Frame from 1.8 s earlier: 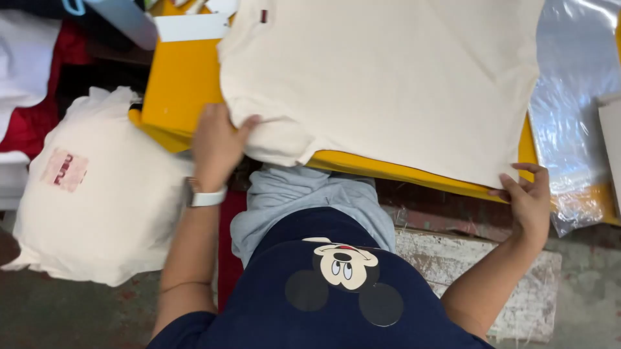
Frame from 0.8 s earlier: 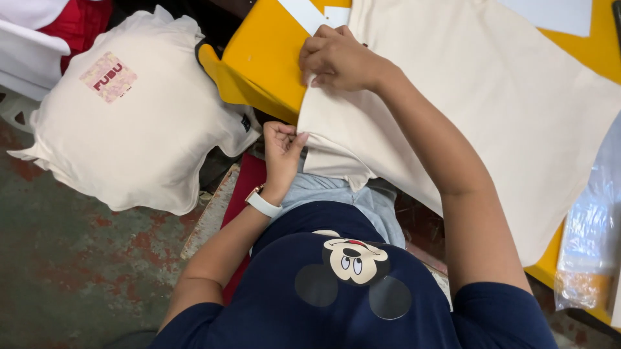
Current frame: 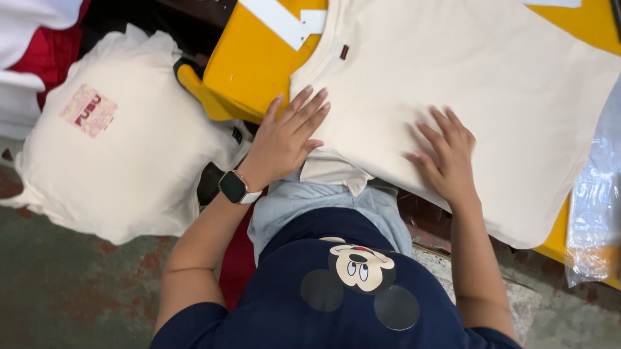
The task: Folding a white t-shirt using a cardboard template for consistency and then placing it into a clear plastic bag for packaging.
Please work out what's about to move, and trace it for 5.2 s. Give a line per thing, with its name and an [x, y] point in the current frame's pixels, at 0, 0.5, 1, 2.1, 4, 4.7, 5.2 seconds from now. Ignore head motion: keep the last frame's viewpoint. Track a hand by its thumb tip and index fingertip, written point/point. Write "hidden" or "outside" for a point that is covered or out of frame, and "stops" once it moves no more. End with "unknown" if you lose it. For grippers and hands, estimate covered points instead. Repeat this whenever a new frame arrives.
cream t-shirt: [446, 107] [456, 105] [452, 92] [431, 91] [431, 101] [469, 87] [463, 93]
left hand: [325, 142]/[332, 106] outside outside outside [353, 1]/outside outside outside
right hand: [412, 152]/[416, 124] [421, 3]/outside outside outside outside outside outside

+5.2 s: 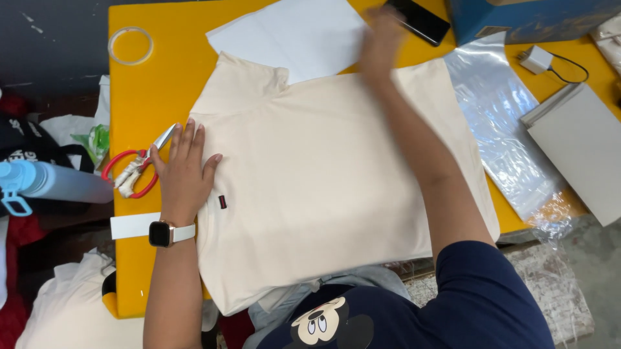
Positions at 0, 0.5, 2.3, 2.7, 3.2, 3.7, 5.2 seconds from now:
cream t-shirt: [335, 174] [334, 178] [337, 204] [346, 200] [346, 200] [346, 200] [342, 172]
grey cardboard template: hidden hidden hidden [336, 215] [272, 221] [231, 225] [258, 185]
left hand: [218, 155]/[202, 128] [215, 155]/[200, 135] [228, 300]/[211, 266] [276, 291]/[249, 266] [241, 275]/[214, 256] [199, 276]/[175, 267] [226, 185]/[229, 198]
right hand: [371, 28]/[371, 11] [223, 125]/[214, 100] [533, 170]/[543, 161] [352, 220]/[357, 178] [291, 172]/[292, 157] [240, 183]/[232, 159] [260, 217]/[236, 196]

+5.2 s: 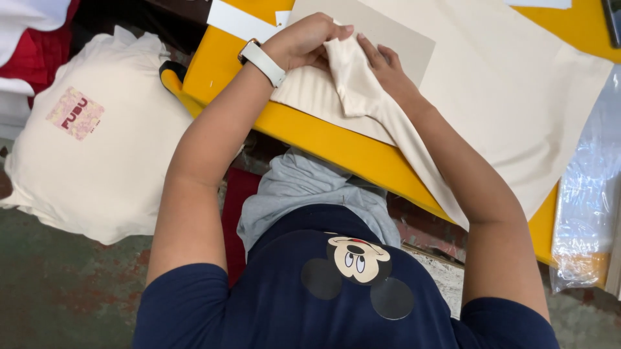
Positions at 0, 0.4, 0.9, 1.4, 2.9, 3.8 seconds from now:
cream t-shirt: [456, 97] [446, 102] [438, 99] [439, 98] [427, 78] [449, 97]
left hand: [355, 28]/[348, 44] [353, 31]/[350, 43] [352, 26]/[346, 34] [355, 24]/[345, 30] [352, 25]/[358, 14] outside
right hand: [351, 89]/[346, 52] [445, 142]/[453, 142] [548, 195]/[543, 185] [569, 165]/[570, 175] unknown

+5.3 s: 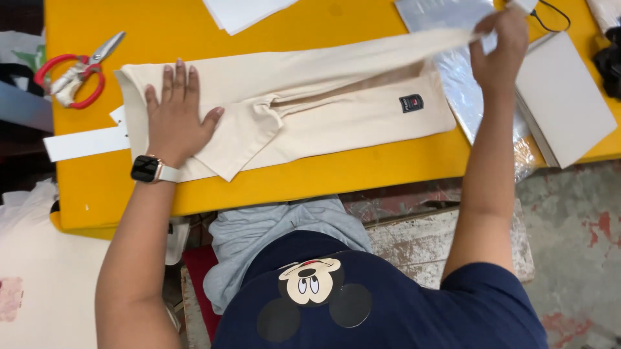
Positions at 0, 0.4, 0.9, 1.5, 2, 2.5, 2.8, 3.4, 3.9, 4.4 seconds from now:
cream t-shirt: [286, 107] [287, 104] [285, 102] [292, 109] [300, 115] [288, 115] [293, 111] [303, 105] [298, 109] [292, 110]
left hand: [220, 106]/[192, 68] [223, 105]/[193, 66] [223, 105]/[193, 66] [195, 108]/[197, 74] [171, 91]/[165, 71] [202, 117]/[192, 97] [173, 104]/[173, 109] [145, 65]/[136, 76] [162, 168]/[118, 148] [221, 113]/[193, 81]
right hand: [484, 38]/[482, 36] [420, 64]/[412, 43] [439, 31]/[444, 35] [364, 96]/[337, 84] [254, 80]/[255, 59] [256, 79]/[252, 65] [193, 114]/[182, 101] [180, 153]/[172, 110] [183, 153]/[175, 108] [260, 105]/[238, 82]

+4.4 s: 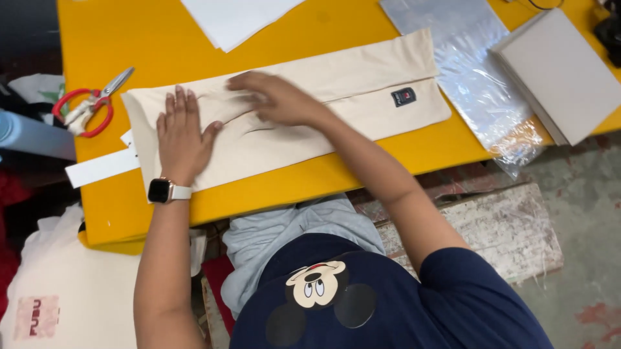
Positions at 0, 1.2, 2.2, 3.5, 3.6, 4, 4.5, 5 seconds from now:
cream t-shirt: [286, 111] [279, 114] [182, 139] [304, 125] [304, 117] [306, 119] [300, 119] [306, 122]
left hand: [220, 121]/[192, 94] [234, 120]/[226, 85] [204, 144]/[185, 114] [251, 79]/[239, 82] [245, 76]/[237, 73] [252, 67]/[240, 66] [238, 52]/[223, 49] [237, 99]/[229, 91]
right hand: [254, 109]/[232, 90] [444, 15]/[456, 35] unknown

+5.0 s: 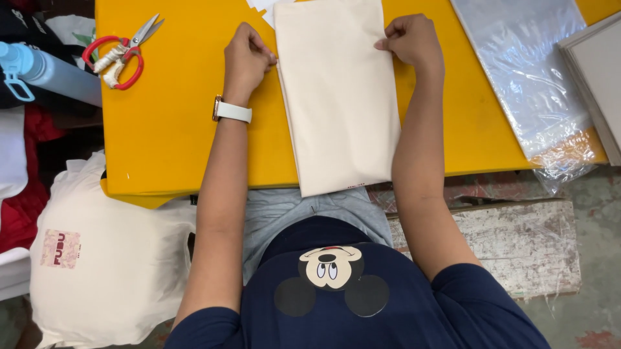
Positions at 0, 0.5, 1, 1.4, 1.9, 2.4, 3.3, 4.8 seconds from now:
cream t-shirt: [338, 95] [342, 97] [338, 91] [335, 94] [339, 100] [336, 96] [322, 27] [333, 67]
left hand: [269, 59]/[261, 49] [284, 48]/[274, 36] [351, 113]/[355, 76] [342, 116]/[356, 87] [284, 58]/[280, 40] [276, 48]/[273, 47] [302, 30]/[278, 27] [323, 108]/[321, 104]
right hand: [379, 48]/[388, 44] [380, 33]/[390, 31] [350, 159]/[341, 130] [377, 169]/[383, 134] [399, 28]/[398, 40] [380, 32]/[385, 35] unknown

